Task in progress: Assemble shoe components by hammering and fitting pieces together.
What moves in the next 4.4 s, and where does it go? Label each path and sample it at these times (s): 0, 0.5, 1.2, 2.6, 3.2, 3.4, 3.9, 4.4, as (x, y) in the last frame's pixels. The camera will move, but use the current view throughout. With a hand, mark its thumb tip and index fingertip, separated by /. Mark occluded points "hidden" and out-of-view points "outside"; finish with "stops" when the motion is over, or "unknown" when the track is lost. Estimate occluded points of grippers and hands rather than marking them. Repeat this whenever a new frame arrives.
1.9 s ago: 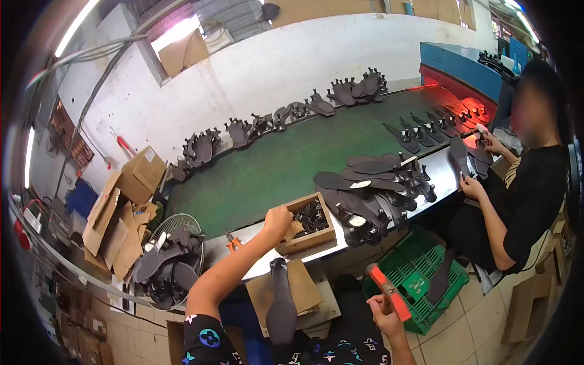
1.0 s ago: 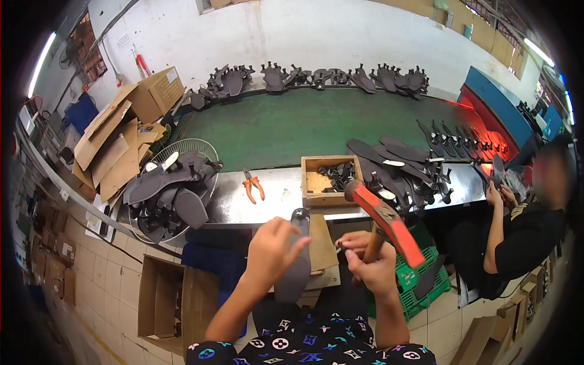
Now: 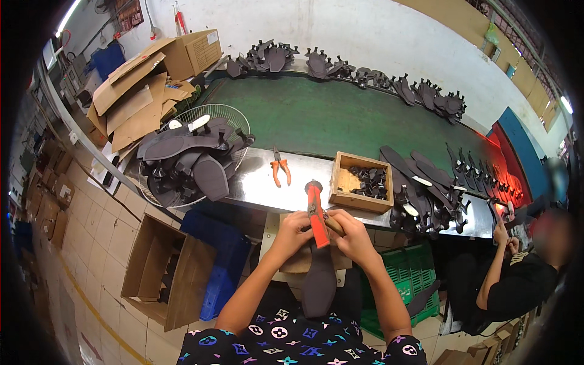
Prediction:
red hammer with wooden handle: (320, 217) (314, 223) (309, 221) (405, 265) (316, 250) (313, 257) stops
dark heeled shoe sole: (319, 274) (316, 278) (317, 274) (319, 274) (318, 321) (314, 334) (323, 355) (340, 316)
small black heel tip: hidden hidden hidden (322, 225) (325, 292) (322, 300) (332, 321) hidden
left hand: (319, 232)/(321, 221) (317, 233)/(318, 222) (320, 232)/(319, 218) (320, 243)/(313, 206) (323, 304)/(325, 306) (323, 308)/(330, 316) (333, 336)/(345, 338) (338, 320)/(344, 289)
right hand: (329, 231)/(328, 217) (331, 236)/(327, 222) (327, 232)/(328, 221) (374, 283)/(376, 271) (333, 260)/(326, 244) (340, 288)/(317, 299) (341, 320)/(316, 319) (372, 271)/(365, 264)

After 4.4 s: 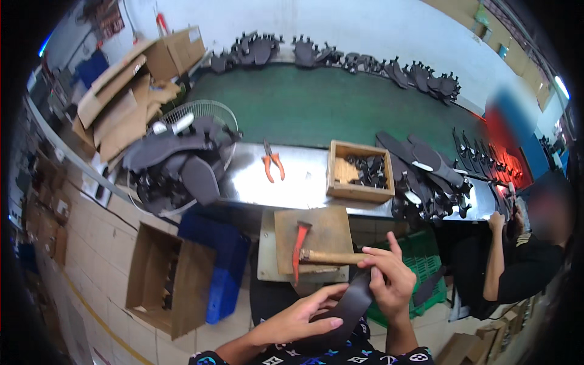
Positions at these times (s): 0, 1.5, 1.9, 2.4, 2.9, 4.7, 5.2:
red hammer with wooden handle: (312, 256) (372, 269) (405, 292) (411, 284) (423, 290) (412, 239) (398, 237)
dark heeled shoe sole: (345, 315) (165, 159) (165, 159) hidden hidden hidden hidden
dark heeled shoe sole: hidden (304, 264) (289, 240) (181, 156) stops
dark heeled shoe sole: hidden hidden hidden hidden (361, 201) (326, 232) (326, 232)
left hand: (342, 321)/(346, 287) (299, 230)/(282, 209) (283, 185)/(286, 181) (381, 167)/(368, 148) (340, 150)/(340, 137) (336, 260)/(343, 269) (330, 261)/(334, 273)
right hand: (374, 267)/(366, 261) (369, 286)/(381, 291) (393, 300)/(395, 306) (399, 288)/(398, 295) (405, 291)/(403, 300) (359, 269)/(359, 253) (342, 268)/(348, 255)

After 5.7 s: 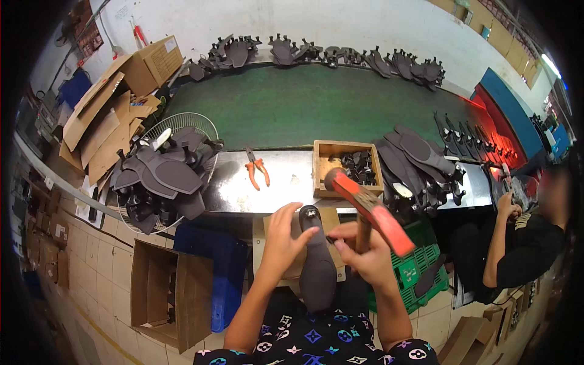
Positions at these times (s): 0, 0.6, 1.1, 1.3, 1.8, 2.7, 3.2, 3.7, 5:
red hammer with wooden handle: (367, 212) (308, 218) (343, 231) (350, 232) (342, 231) (313, 261) stops
dark heeled shoe sole: (316, 261) (314, 276) (315, 278) (313, 275) (308, 277) (322, 354) outside outside (151, 168)
small black heel tip: (331, 239) (320, 232) (312, 227) (306, 227) (314, 253) (334, 322) (346, 352) (343, 345) hidden
left hand: (312, 224)/(304, 212) (305, 233)/(305, 221) (311, 234)/(312, 221) (309, 239)/(303, 213) (305, 242)/(301, 218) (335, 336)/(351, 337) (340, 363)/(353, 358) (338, 359)/(350, 364) (318, 206)/(294, 150)
right hand: (334, 246)/(332, 238) (318, 230)/(315, 219) (343, 258)/(346, 238) (353, 267)/(355, 245) (345, 266)/(356, 238) (342, 324)/(315, 318) (348, 352)/(332, 337) (341, 359)/(322, 337) (444, 158)/(449, 158)

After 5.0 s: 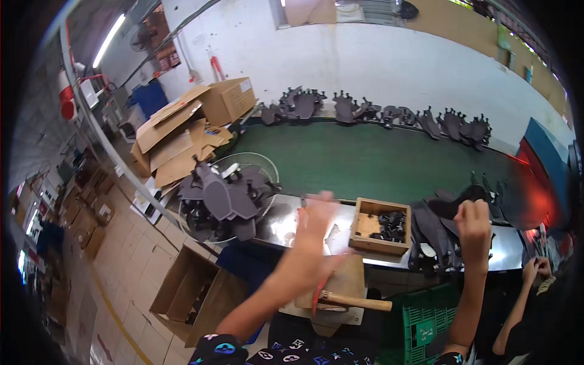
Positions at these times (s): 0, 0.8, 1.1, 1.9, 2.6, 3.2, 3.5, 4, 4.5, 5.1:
red hammer with wooden handle: (332, 297) (399, 359) (393, 339) (397, 300) (361, 247) (324, 268) (340, 256) (341, 277) (343, 278) (333, 276)
dark heeled shoe sole: (456, 203) (328, 298) (323, 287) (323, 287) (318, 305) (321, 315) (321, 313) (320, 312) (318, 309) (301, 349)
small black heel tip: hidden hidden hidden (340, 309) (336, 261) (334, 266) (333, 268) (332, 269) (331, 271) (321, 324)
left hand: (339, 249)/(325, 202) (356, 244)/(356, 234) (363, 211)/(363, 209) (334, 308)/(333, 298) (332, 269)/(333, 259) (330, 277)/(331, 264) (332, 275)/(334, 264) (332, 277)/(334, 269) (328, 286)/(316, 244) (317, 334)/(320, 333)
right hand: (462, 217)/(465, 216) (384, 359)/(385, 363) (384, 339)/(380, 343) (340, 312)/(344, 302) (342, 263)/(343, 257) (340, 276)/(335, 266) (340, 275)/(341, 261) (337, 302)/(345, 282) (345, 302)/(346, 280) (347, 294)/(349, 270)

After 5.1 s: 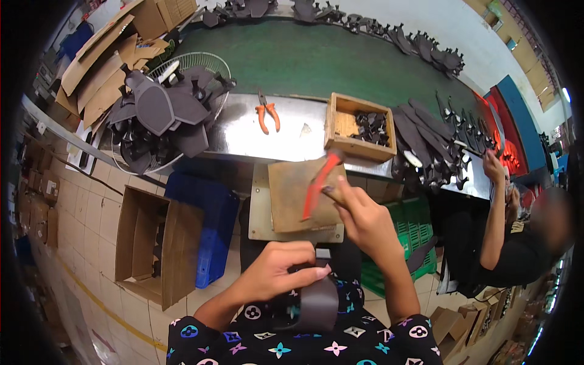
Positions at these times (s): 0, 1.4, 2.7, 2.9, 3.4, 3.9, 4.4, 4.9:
red hammer with wooden handle: (325, 188) (320, 213) (320, 213) (320, 213) (347, 237) (362, 249) (404, 243) (419, 204)
dark heeled shoe sole: (318, 297) (339, 345) (407, 242) (410, 246) (418, 255) stops
dark heeled shoe sole: hidden hidden hidden hidden (371, 197) (312, 223) stops
small black heel tip: (322, 254) (364, 303) hidden hidden hidden hidden hidden hidden
left hand: (321, 269)/(322, 265) (356, 321)/(359, 326) (403, 250)/(410, 202) (388, 223)/(387, 186) (373, 203)/(355, 154) (304, 183)/(288, 159) (363, 139)/(360, 133) (370, 147)/(377, 142)
right hand: (341, 210)/(342, 180) (377, 314)/(352, 294) (423, 238)/(426, 236) (452, 170)/(463, 169) (404, 205)/(371, 173) (372, 272)/(375, 269) (384, 242)/(381, 243) (399, 208)/(399, 194)

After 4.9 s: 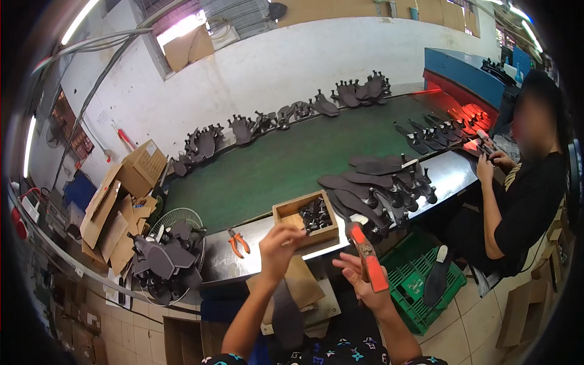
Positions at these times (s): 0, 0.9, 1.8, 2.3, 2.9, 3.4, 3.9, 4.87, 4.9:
red hammer with wooden handle: (367, 257) (283, 251) (272, 275) (307, 276) (278, 294) (271, 305) stops
dark heeled shoe sole: (286, 312) (302, 311) (304, 314) (303, 313) (314, 359) outside outside (152, 266) (154, 260)
small black heel tip: (302, 232) (275, 271) (277, 275) (278, 277) (288, 327) (294, 345) (285, 344) hidden hidden
left hand: (301, 238)/(301, 232) (280, 273)/(275, 267) (280, 279)/(277, 270) (285, 288)/(256, 261) (289, 339)/(296, 337) (292, 360)/(312, 353) (283, 355)/(308, 364) (155, 256)/(149, 247) (155, 256)/(145, 244)
right hand: (343, 273)/(342, 260) (279, 271)/(278, 264) (285, 291)/(274, 269) (295, 294)/(285, 273) (297, 299)/(280, 285) (293, 351)/(279, 348) (275, 334)/(277, 353) (359, 244)/(362, 232) (372, 229)/(376, 219)

